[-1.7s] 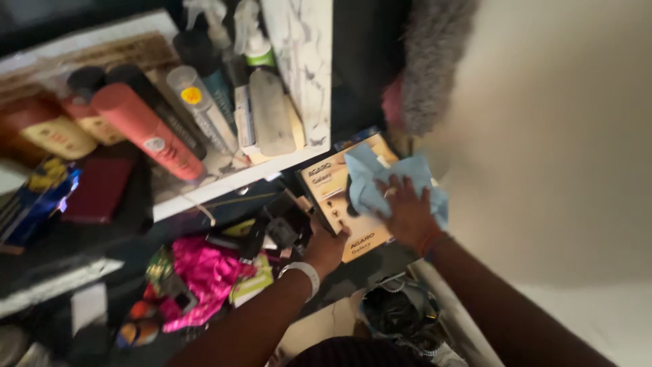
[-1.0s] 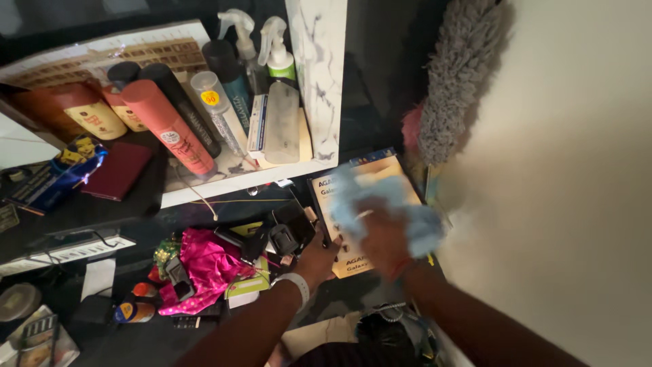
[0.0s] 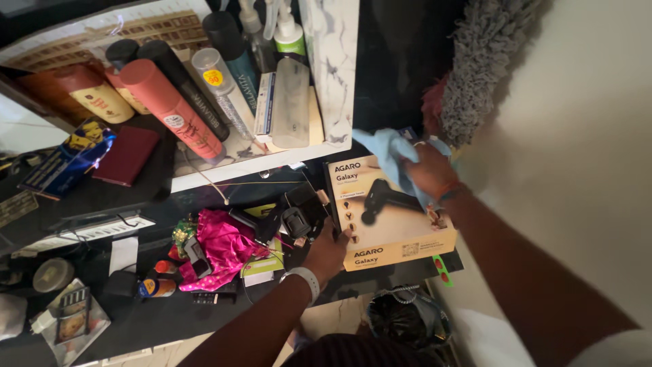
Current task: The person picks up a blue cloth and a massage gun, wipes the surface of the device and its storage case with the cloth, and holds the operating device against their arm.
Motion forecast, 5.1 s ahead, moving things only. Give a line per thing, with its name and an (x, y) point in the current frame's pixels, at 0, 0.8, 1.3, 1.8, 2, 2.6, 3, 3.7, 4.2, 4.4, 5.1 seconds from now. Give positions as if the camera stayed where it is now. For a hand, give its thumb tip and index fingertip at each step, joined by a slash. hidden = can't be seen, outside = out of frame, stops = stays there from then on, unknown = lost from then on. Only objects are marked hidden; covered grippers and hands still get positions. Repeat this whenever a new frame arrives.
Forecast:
light blue cloth: (399, 159) (487, 181) (536, 168) (429, 207) (487, 204) (493, 217) (450, 210) (447, 162) (387, 174) (376, 158) (441, 163)
yellow AGARO massage gun box: (389, 211) (388, 197) (422, 210) (442, 212) (421, 228) (398, 213) (363, 208) (368, 224) (348, 232) (348, 218) (365, 203)
left hand: (350, 231)/(342, 219) (341, 213)/(347, 217) (399, 247)/(383, 203) (407, 247)/(393, 212) (397, 257)/(391, 212) (364, 251)/(355, 200) (339, 248)/(325, 196) (298, 212)/(320, 211) (289, 225)/(308, 228) (290, 218)/(308, 222) (310, 206)/(329, 210)
right hand: (399, 158)/(404, 151) (504, 218)/(498, 200) (542, 181)/(551, 148) (437, 265)/(424, 226) (490, 221)/(489, 202) (507, 194)/(498, 167) (492, 219)/(476, 182) (466, 215)/(452, 173) (406, 212)/(377, 197) (398, 188)/(376, 164) (448, 209)/(430, 169)

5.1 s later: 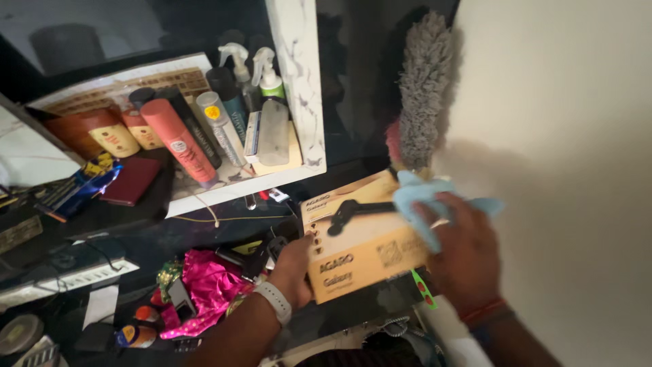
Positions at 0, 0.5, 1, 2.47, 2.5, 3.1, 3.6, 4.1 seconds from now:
light blue cloth: (430, 202) (437, 208) (422, 221) (439, 182) (423, 189) (360, 243) (473, 294) (400, 318)
yellow AGARO massage gun box: (362, 236) (363, 231) (375, 228) (389, 246) (384, 245) (383, 229) (334, 239) (334, 251)
left hand: (312, 234)/(328, 240) (336, 234)/(349, 237) (361, 244)/(363, 244) (382, 267)/(364, 231) (382, 266)/(362, 230) (327, 234)/(336, 234) (301, 255)/(305, 264) (301, 267)/(302, 278)
right hand: (435, 243)/(420, 206) (448, 239)/(432, 202) (423, 255)/(412, 223) (417, 237)/(395, 214) (413, 239)/(391, 218) (386, 299)/(356, 292) (501, 281)/(486, 267) (426, 308)/(413, 292)

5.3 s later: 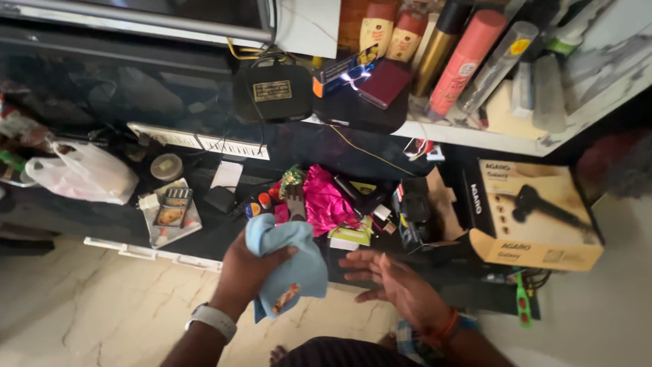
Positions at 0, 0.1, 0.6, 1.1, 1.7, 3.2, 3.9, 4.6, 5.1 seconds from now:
light blue cloth: (288, 263) (275, 257) (279, 211) (289, 201) (282, 200) (308, 250) (321, 269) (332, 240) (371, 214)
black massage gun: (365, 198) (365, 198) (365, 198) (357, 156) (364, 156) hidden hidden hidden hidden
left hand: (293, 251)/(276, 224) (281, 244)/(264, 219) (283, 199)/(269, 181) (291, 193)/(275, 179) (283, 192)/(266, 180) (360, 276)/(323, 210) (288, 255)/(297, 217) (327, 271)/(309, 216) (335, 287)/(334, 239)
right hand: (384, 256)/(351, 255) (373, 251)/(344, 251) (350, 218)/(358, 204) (366, 177)/(375, 183) (373, 165)/(375, 175) (325, 235)/(344, 201) (293, 313)/(297, 208) (349, 307)/(331, 237) (372, 239)/(358, 191)

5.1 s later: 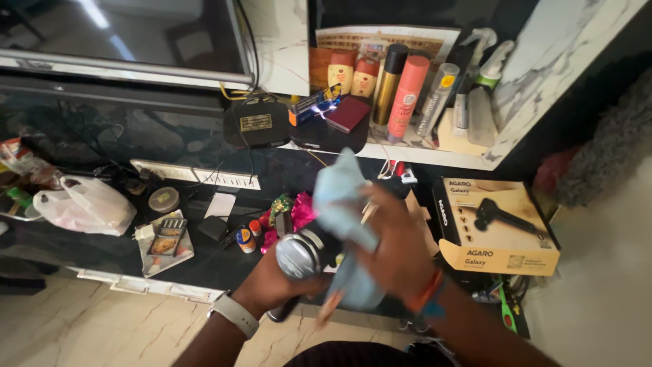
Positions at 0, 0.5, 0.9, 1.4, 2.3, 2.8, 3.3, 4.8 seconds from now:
light blue cloth: (346, 219) (341, 195) (339, 193) (382, 199) (380, 219) (364, 208) (367, 234) (391, 214)
black massage gun: (301, 255) (277, 213) (271, 212) (256, 200) (268, 209) (267, 214) (270, 207) (273, 201)
left hand: (319, 289)/(320, 255) (273, 215)/(309, 217) (248, 194)/(302, 212) (223, 188)/(275, 207) (243, 201)/(279, 215) (250, 181)/(285, 215) (263, 200)/(276, 221) (294, 208)/(297, 214)
right hand: (347, 236)/(338, 204) (344, 232)/(333, 184) (356, 230)/(338, 191) (400, 173)/(400, 157) (359, 205)/(354, 173) (344, 231)/(351, 191) (357, 206)/(355, 193) (393, 164)/(376, 156)

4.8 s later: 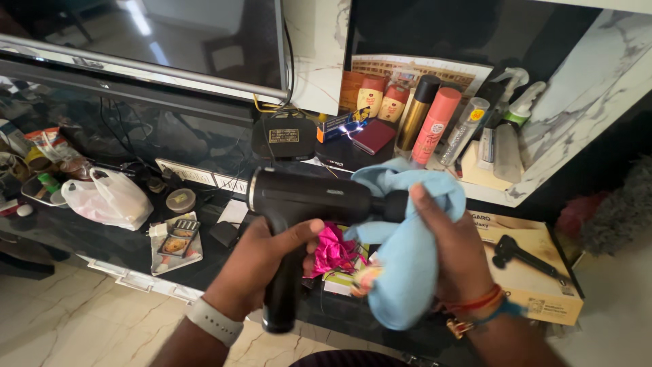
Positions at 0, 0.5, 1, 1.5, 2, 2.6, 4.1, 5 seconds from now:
light blue cloth: (410, 240) (357, 186) (280, 233) (302, 206) (334, 267) (352, 280) (337, 226) (352, 233)
black massage gun: (295, 216) (279, 221) (290, 189) (309, 186) (293, 203) (295, 205) (308, 215) (312, 211)
left hand: (316, 225)/(316, 231) (229, 192)/(307, 208) (205, 188)/(281, 177) (240, 189)/(313, 183) (248, 194)/(309, 189) (249, 195)/(316, 204) (335, 223)/(327, 206) (337, 210)/(334, 197)
right hand: (416, 192)/(399, 182) (332, 256)/(332, 201) (301, 340)/(264, 298) (316, 282)/(273, 247) (346, 293)/(325, 279) (345, 289)/(334, 284) (333, 250)/(348, 195) (501, 262)/(401, 267)

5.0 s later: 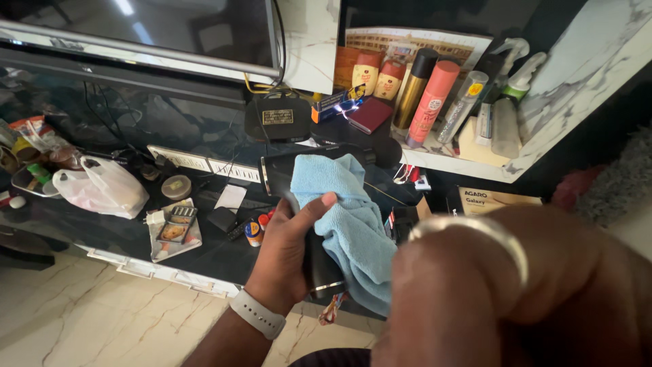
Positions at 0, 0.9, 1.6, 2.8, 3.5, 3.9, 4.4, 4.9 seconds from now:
light blue cloth: (346, 219) (355, 221) (356, 199) (325, 204) (319, 234) (348, 202) (345, 223) (338, 233)
black massage gun: (304, 199) (314, 198) (307, 173) (300, 198) (305, 199) (307, 205) (312, 212) (310, 217)
left hand: (328, 197)/(327, 183) (342, 201)/(339, 188) (336, 181)/(331, 173) (311, 200)/(316, 195) (296, 204)/(312, 198) (312, 206)/(315, 193) (329, 232)/(305, 180) (319, 241)/(309, 180)
right hand: (502, 249)/(393, 257) (524, 235)/(454, 226) (474, 247)/(425, 240) (296, 260)/(304, 188) (318, 244)/(315, 196) (344, 185)/(335, 152) (339, 209)/(330, 177) (338, 247)/(317, 223)

